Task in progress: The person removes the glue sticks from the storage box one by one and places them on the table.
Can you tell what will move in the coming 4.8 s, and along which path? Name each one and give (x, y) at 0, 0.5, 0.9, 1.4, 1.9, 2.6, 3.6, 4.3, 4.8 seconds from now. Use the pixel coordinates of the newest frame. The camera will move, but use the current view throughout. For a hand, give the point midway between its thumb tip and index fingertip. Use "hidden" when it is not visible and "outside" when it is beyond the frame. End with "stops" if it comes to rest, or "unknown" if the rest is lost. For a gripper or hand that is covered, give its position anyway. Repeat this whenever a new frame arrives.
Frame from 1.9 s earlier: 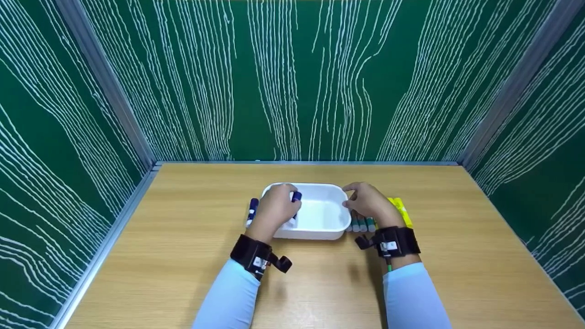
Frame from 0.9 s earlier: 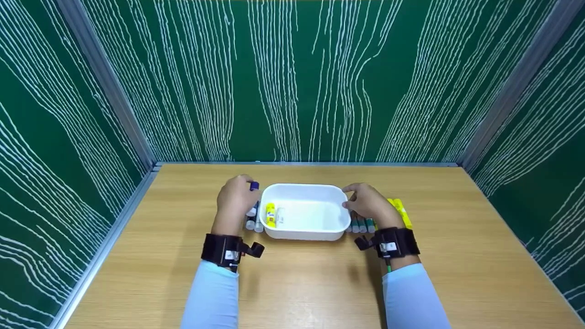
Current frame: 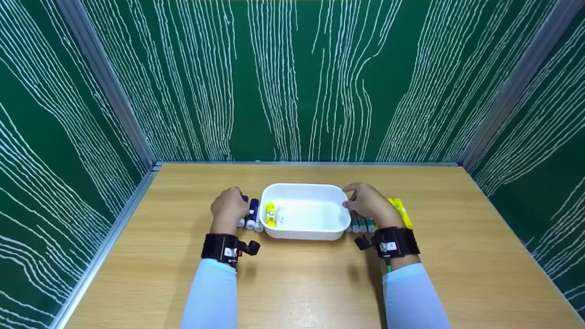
left hand: (256, 199) (257, 198) (256, 198) (254, 200) (255, 198) (261, 193) (296, 202) (297, 207) (301, 210)

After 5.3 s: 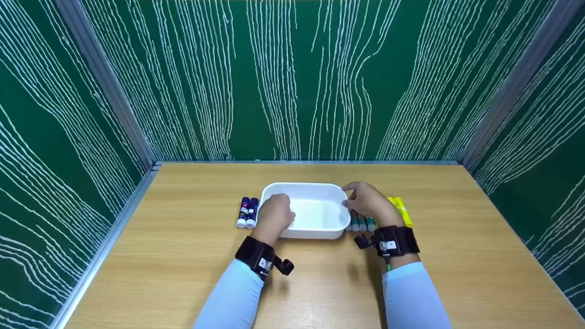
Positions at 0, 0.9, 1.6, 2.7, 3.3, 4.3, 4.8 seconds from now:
white glue stick: hidden (279, 196) (257, 193) (236, 206) (237, 210) stops
left hand: (301, 210) (293, 188) (270, 181) (248, 196) (248, 201) (246, 199) (267, 186)

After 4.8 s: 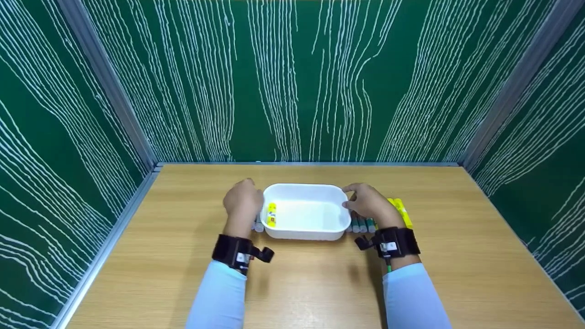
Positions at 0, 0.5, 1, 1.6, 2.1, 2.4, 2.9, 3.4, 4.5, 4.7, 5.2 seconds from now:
yellow glue stick: (271, 215) hidden hidden hidden hidden hidden (289, 213) (276, 207) (230, 203) (227, 207) (228, 209)
left hand: (267, 188) (292, 196) (296, 207) (295, 207) (297, 211) (297, 211) (300, 208) (288, 194) (243, 189) (239, 194) (240, 198)

